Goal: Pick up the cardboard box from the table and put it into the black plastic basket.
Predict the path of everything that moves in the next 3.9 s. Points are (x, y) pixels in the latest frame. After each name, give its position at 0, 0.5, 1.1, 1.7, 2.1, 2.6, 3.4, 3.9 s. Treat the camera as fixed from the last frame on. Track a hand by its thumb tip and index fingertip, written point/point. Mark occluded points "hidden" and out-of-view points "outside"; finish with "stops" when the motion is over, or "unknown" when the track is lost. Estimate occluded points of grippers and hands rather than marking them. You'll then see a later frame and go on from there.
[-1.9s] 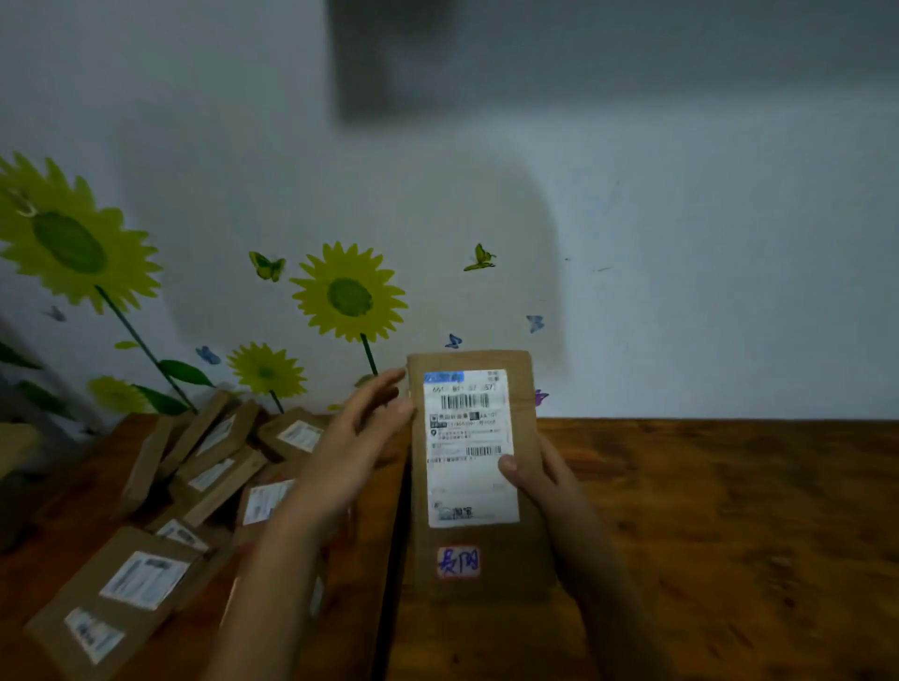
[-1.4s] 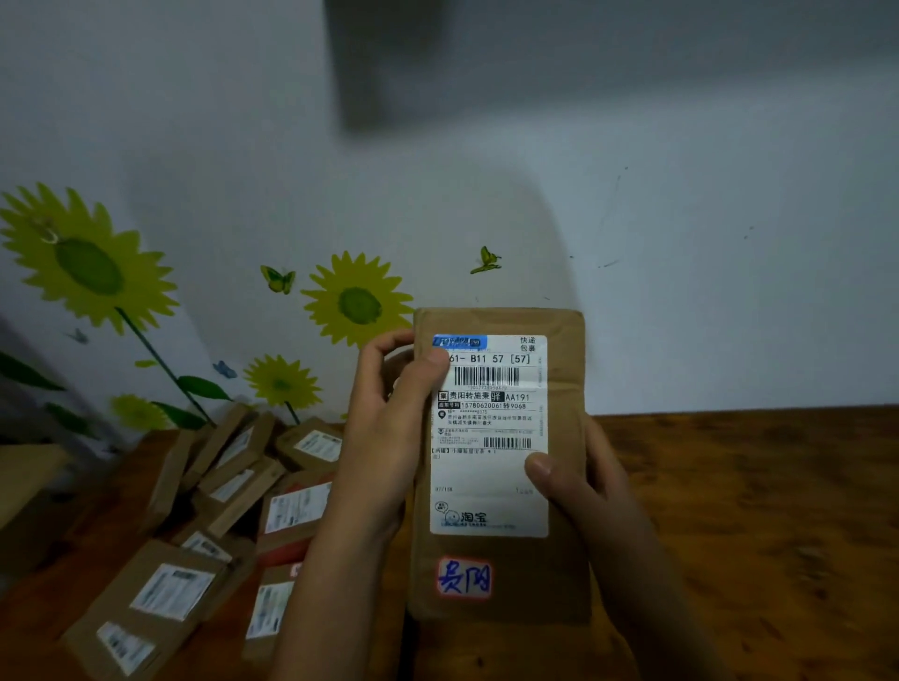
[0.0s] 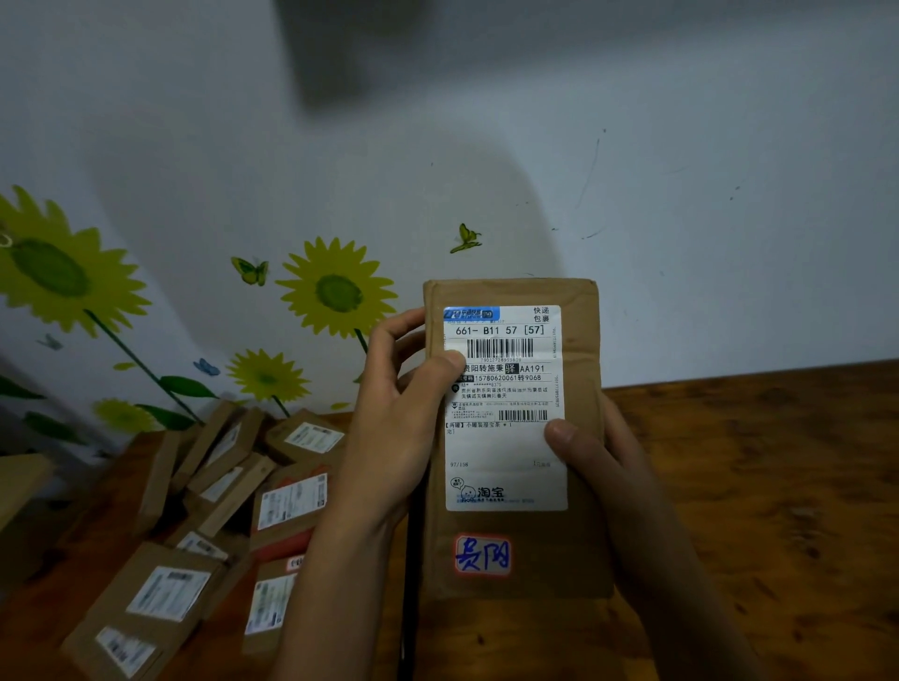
narrow cardboard box with blue-lettered sticker: (514, 438) (520, 434) (527, 435) (529, 439) (531, 442) (533, 441) stops
left hand: (456, 355)/(443, 313) (462, 359)/(449, 308) (470, 372)/(455, 310) (478, 394)/(458, 314) (482, 402)/(463, 319) (481, 407)/(466, 315) (488, 419)/(470, 316) (488, 441)/(469, 324)
right hand: (551, 442)/(549, 374) (553, 439)/(552, 371) (567, 438)/(560, 372) (568, 439)/(564, 375) (570, 442)/(565, 379) (566, 440)/(565, 378) (581, 438)/(569, 381) (579, 438)/(567, 383)

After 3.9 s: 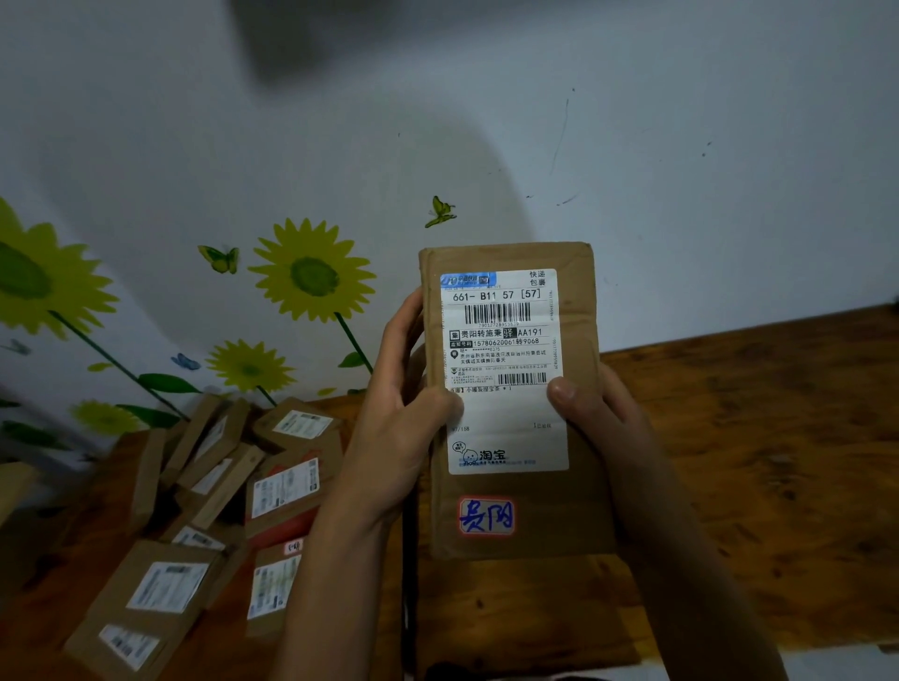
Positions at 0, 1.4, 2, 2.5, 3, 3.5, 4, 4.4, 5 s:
narrow cardboard box with blue-lettered sticker: (515, 400) (522, 392) (520, 389) (498, 418) (603, 448) outside outside outside outside
left hand: (463, 404)/(440, 290) (468, 430)/(442, 309) (494, 463)/(442, 326) (455, 396)/(438, 361) (562, 417)/(578, 384) outside outside outside outside
right hand: (555, 396)/(543, 345) (564, 390)/(553, 347) (558, 386)/(548, 351) (529, 405)/(537, 372) (652, 462)/(669, 424) outside unknown

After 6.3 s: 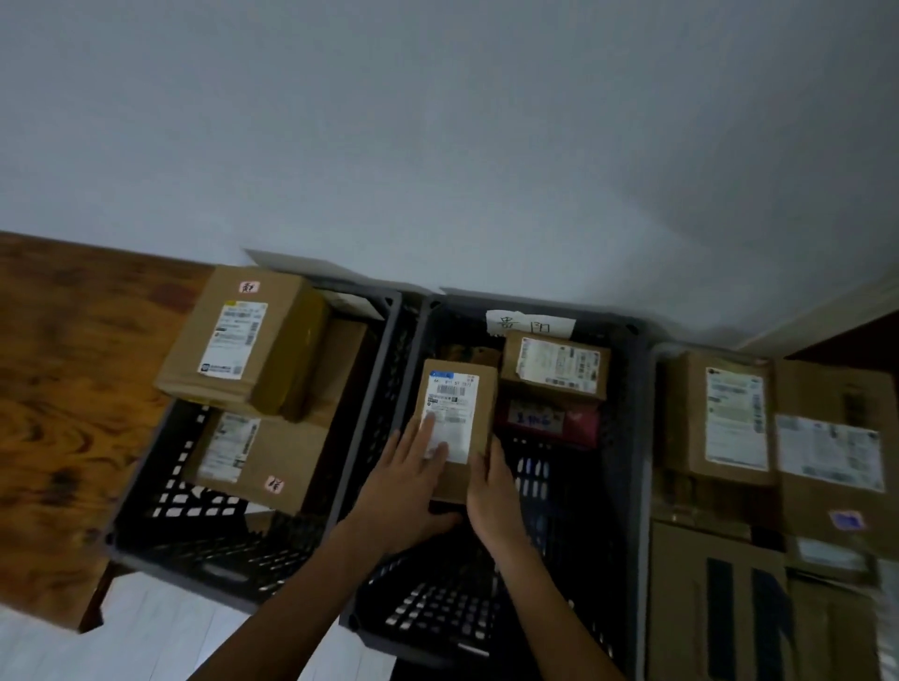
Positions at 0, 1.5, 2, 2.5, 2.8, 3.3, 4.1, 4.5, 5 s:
narrow cardboard box with blue-lettered sticker: (452, 428) (446, 384) (443, 385) (446, 387) (447, 384) (441, 388) (445, 430) stops
left hand: (463, 509)/(443, 435) (439, 441)/(444, 384) (436, 458)/(444, 397) (429, 443)/(447, 403) (427, 442)/(449, 399) (432, 429)/(444, 394) (467, 341)/(481, 230) unknown
right hand: (470, 442)/(479, 428) (442, 455)/(460, 399) (453, 458)/(467, 406) (456, 467)/(464, 407) (463, 456)/(466, 401) (461, 448)/(469, 399) (599, 325)/(629, 230) unknown

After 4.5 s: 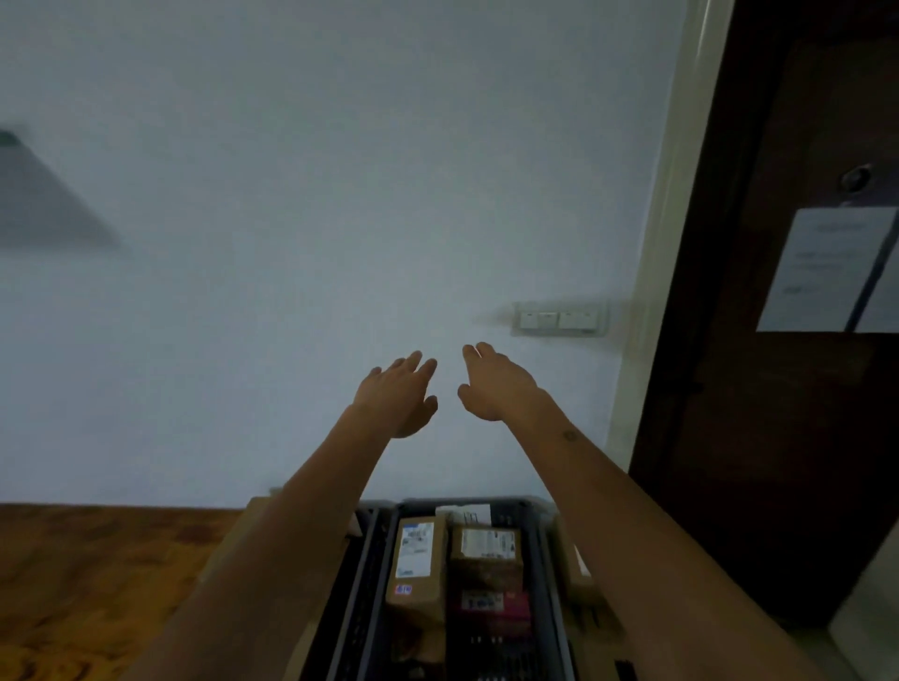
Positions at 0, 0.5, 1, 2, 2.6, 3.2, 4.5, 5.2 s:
left hand: (433, 392)/(430, 352) (377, 363)/(370, 317) (48, 384)/(35, 328) outside outside outside outside outside
right hand: (462, 382)/(467, 344) (416, 357)/(423, 320) (102, 370)/(119, 321) outside outside outside outside outside

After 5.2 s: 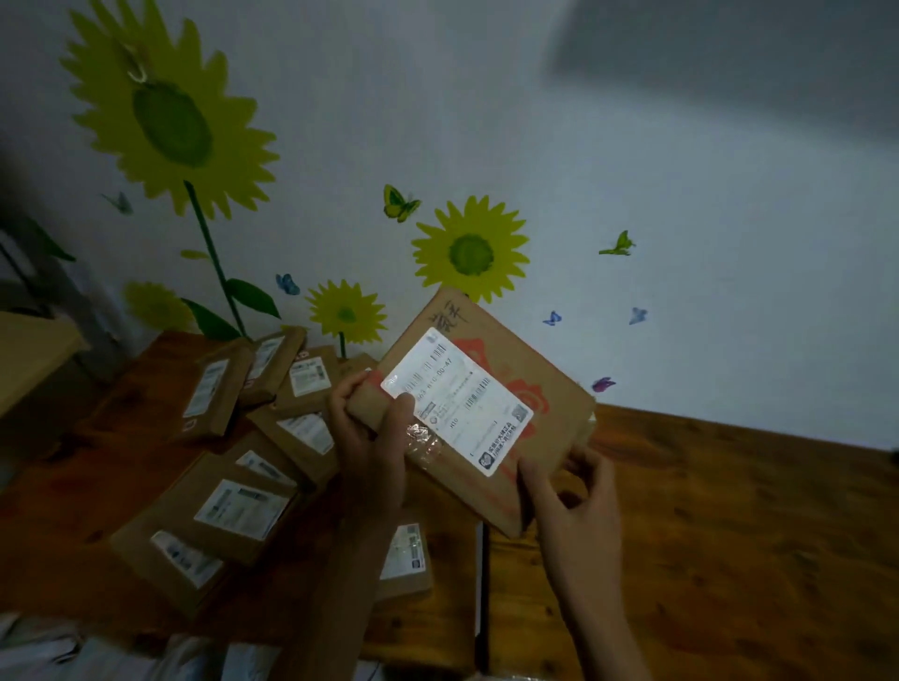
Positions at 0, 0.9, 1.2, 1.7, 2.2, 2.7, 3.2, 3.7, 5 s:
cardboard box with red print: (471, 409) (455, 490) (459, 504) (454, 496) (461, 487) (465, 484) (469, 483) (477, 477) (465, 498)
left hand: (412, 387)/(367, 370) (383, 371)/(385, 347) (383, 388)/(381, 325) (373, 409)/(354, 319) (379, 418)/(351, 321) (388, 434)/(358, 333) (396, 461)/(364, 341) (404, 489)/(378, 359) (408, 462)/(384, 400)
right hand: (522, 449)/(563, 435) (513, 542)/(536, 427) (525, 563)/(547, 441) (515, 539)/(536, 441) (522, 531)/(541, 437) (524, 534)/(544, 436) (527, 528)/(543, 441) (534, 533)/(551, 441) (527, 554)/(556, 450)

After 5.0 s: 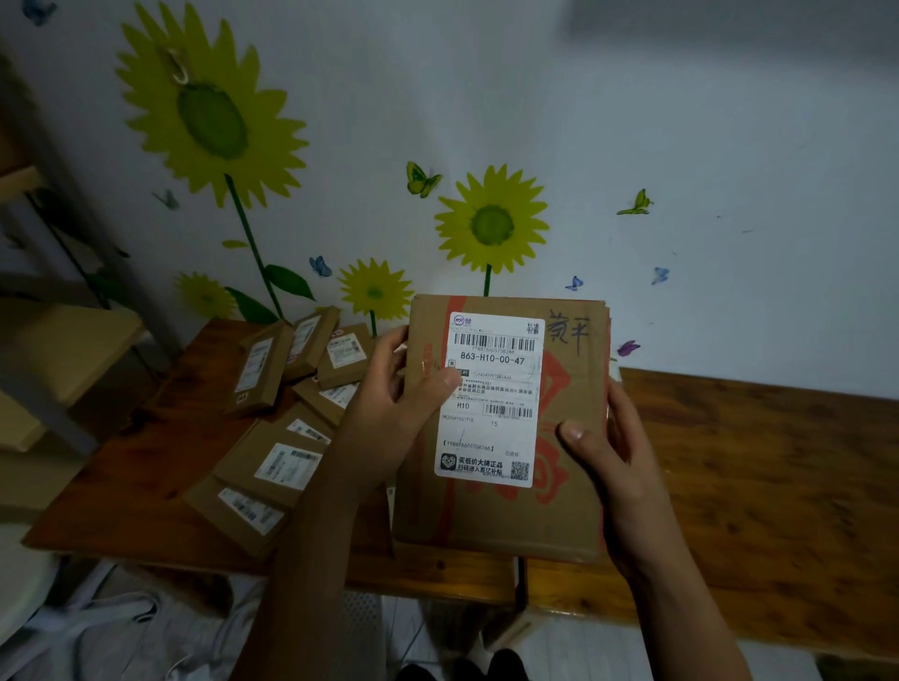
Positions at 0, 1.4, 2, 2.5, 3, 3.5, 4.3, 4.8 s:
cardboard box with red print: (503, 425) (540, 462) outside outside outside outside outside outside
left hand: (457, 370)/(434, 322) (494, 418)/(505, 415) (880, 490)/(852, 480) outside outside outside outside outside
right hand: (562, 435)/(584, 367) (605, 452)/(604, 424) outside outside outside outside outside outside

